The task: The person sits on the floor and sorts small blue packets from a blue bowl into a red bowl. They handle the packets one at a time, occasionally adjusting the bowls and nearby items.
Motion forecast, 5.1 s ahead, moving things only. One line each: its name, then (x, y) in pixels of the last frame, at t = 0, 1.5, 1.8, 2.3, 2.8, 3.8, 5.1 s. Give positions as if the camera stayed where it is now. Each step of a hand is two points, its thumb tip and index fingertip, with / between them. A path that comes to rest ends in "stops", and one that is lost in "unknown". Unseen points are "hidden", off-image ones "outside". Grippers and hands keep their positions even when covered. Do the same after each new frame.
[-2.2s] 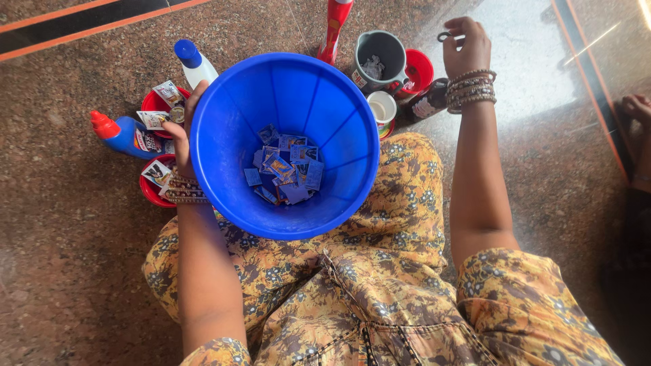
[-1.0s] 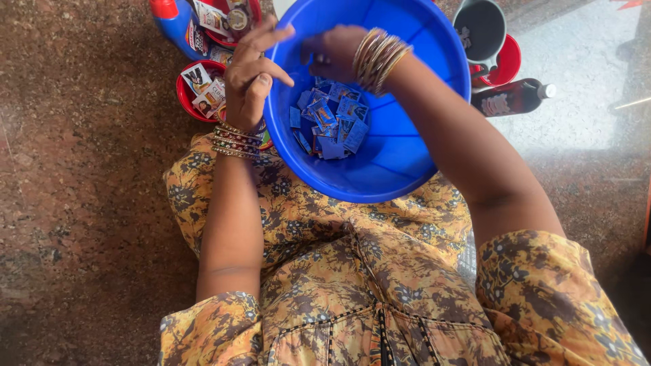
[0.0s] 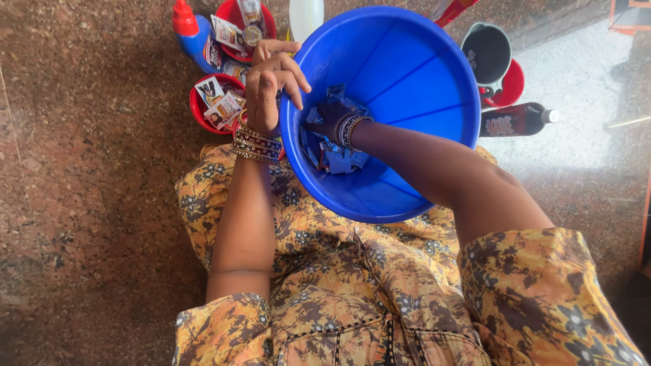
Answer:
left hand: (268, 74)/(295, 104) (347, 102)/(336, 95) (338, 101)/(335, 98) (339, 98)/(338, 88) (346, 94)/(341, 102) (342, 91)/(338, 91) (356, 100)/(342, 94)
right hand: (314, 134)/(307, 125) (365, 94)/(361, 86) (354, 99)/(357, 96) (353, 103)/(350, 94) (359, 102)/(353, 90) (359, 104)/(357, 97) (354, 104)/(365, 97)

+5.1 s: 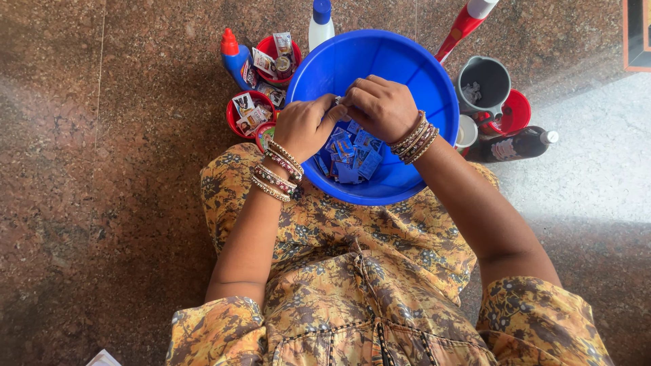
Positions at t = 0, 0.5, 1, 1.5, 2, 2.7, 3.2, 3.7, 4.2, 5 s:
left hand: (346, 107)/(337, 103) (342, 103)/(340, 110) (344, 109)/(338, 123) (349, 120)/(338, 123) (339, 112)/(343, 109) (234, 77)/(247, 82) (261, 76)/(274, 68) (253, 77)/(296, 97) (269, 80)/(294, 105) (281, 78)/(293, 106)
right hand: (345, 110)/(353, 104) (347, 108)/(345, 95) (346, 113)/(341, 105) (357, 94)/(356, 91) (356, 102)/(353, 96) (354, 103)/(354, 99) (350, 104)/(350, 99) (342, 119)/(343, 114) (325, 147)/(325, 140) (323, 160)/(311, 151)

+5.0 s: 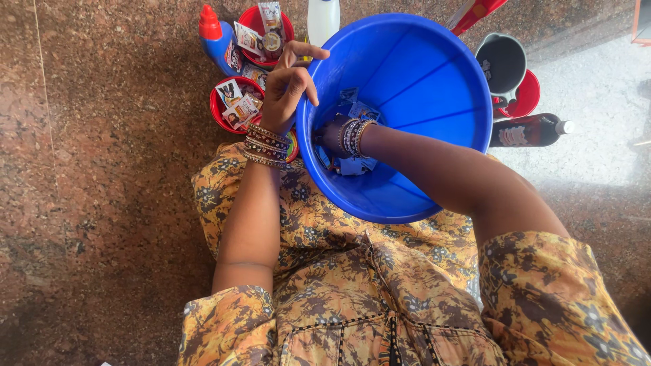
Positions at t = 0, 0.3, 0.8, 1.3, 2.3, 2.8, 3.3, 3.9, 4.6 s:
blue plastic bucket: (394, 118) (392, 118) (390, 119) (385, 117) (388, 135) stops
orange and white sachet with silver back: hidden hidden (358, 188) (355, 188) (359, 81) (346, 37) (325, 49) (281, 35) (264, 41)
left hand: (303, 75)/(311, 102) (305, 74)/(314, 97) (304, 68)/(319, 91) (298, 62)/(320, 66) (310, 87)/(321, 83) (308, 83)/(315, 51) (314, 71)/(312, 41) (262, 44)/(262, 35) (233, 50)/(237, 36)
right hand: (330, 152)/(316, 143) (330, 134)/(342, 128) (365, 222)/(371, 196) (361, 218)/(364, 196) (371, 82)/(369, 62) (371, 36)/(363, 27) (348, 57)/(347, 43) (329, 70)/(336, 45) (329, 69)/(337, 45)

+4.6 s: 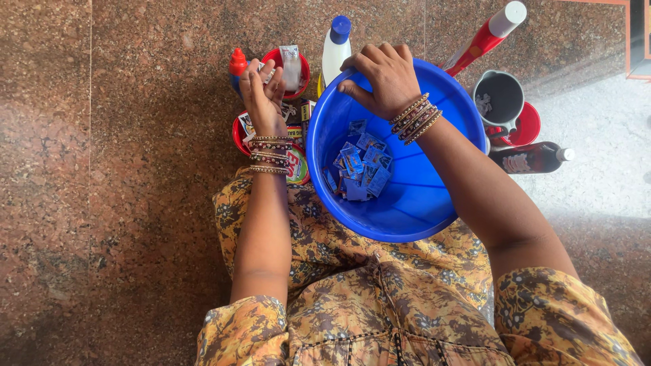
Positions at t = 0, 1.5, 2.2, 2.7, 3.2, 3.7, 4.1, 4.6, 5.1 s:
left hand: (251, 74)/(255, 62) (301, 83)/(333, 77) (300, 83)/(334, 75) (302, 81)/(334, 73) (291, 84)/(332, 100) (287, 93)/(329, 99) (287, 91)/(329, 98) (294, 88)/(332, 75) (296, 86)/(333, 72)
right hand: (338, 89)/(346, 68) (338, 88)/(348, 67) (341, 89)/(350, 69) (341, 89)/(351, 68) (343, 82)/(349, 64) (351, 147)/(353, 138) (347, 170)/(339, 164) (351, 185)/(331, 178) (352, 192)/(349, 190)

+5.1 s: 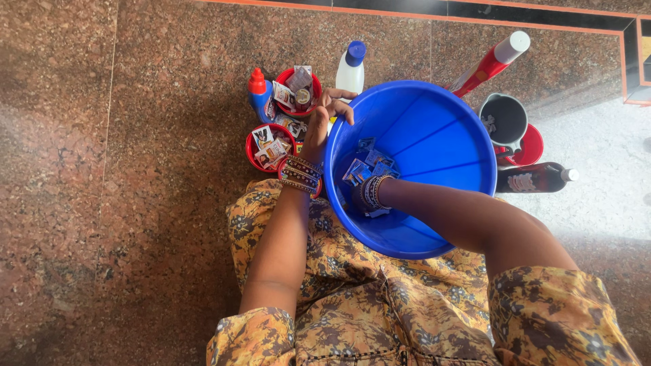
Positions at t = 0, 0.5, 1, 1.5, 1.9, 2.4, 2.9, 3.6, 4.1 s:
blue plastic bucket: (410, 170) (408, 167) (404, 159) (405, 158) (413, 157) (413, 148) stops
orange and white sachet: hidden hidden (365, 169) (380, 146) (378, 127) (347, 113) (266, 117) hidden hidden
left hand: (316, 107)/(350, 94) (314, 104)/(349, 97) (312, 104)/(347, 116) (314, 106)/(347, 116) (343, 136)/(356, 116) (356, 124)/(359, 111) (263, 124)/(275, 120) (267, 125)/(268, 113) (354, 179)/(360, 166)
right hand: (363, 209)/(359, 207) (348, 175)/(350, 176) (372, 155)/(373, 150) (379, 135)/(387, 131) (387, 124)/(388, 119) (383, 112)/(394, 67) (388, 114)/(391, 68) (386, 112)/(391, 73) (383, 117)/(387, 68)

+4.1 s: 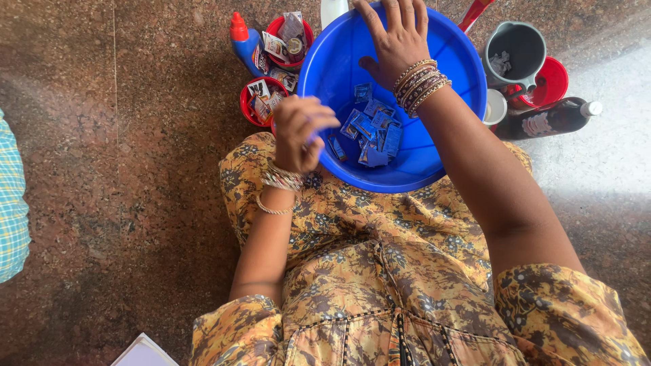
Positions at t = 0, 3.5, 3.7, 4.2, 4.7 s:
blue plastic bucket: (392, 98) (398, 111) (395, 108) stops
left hand: (315, 137)/(329, 122) (411, 120)/(393, 116) (413, 104)/(398, 98) (384, 85)/(385, 86) (390, 80)/(390, 81)
right hand: (364, 62)/outside outside/(363, 8) outside/(365, 12) outside/(360, 13) outside/(359, 14)

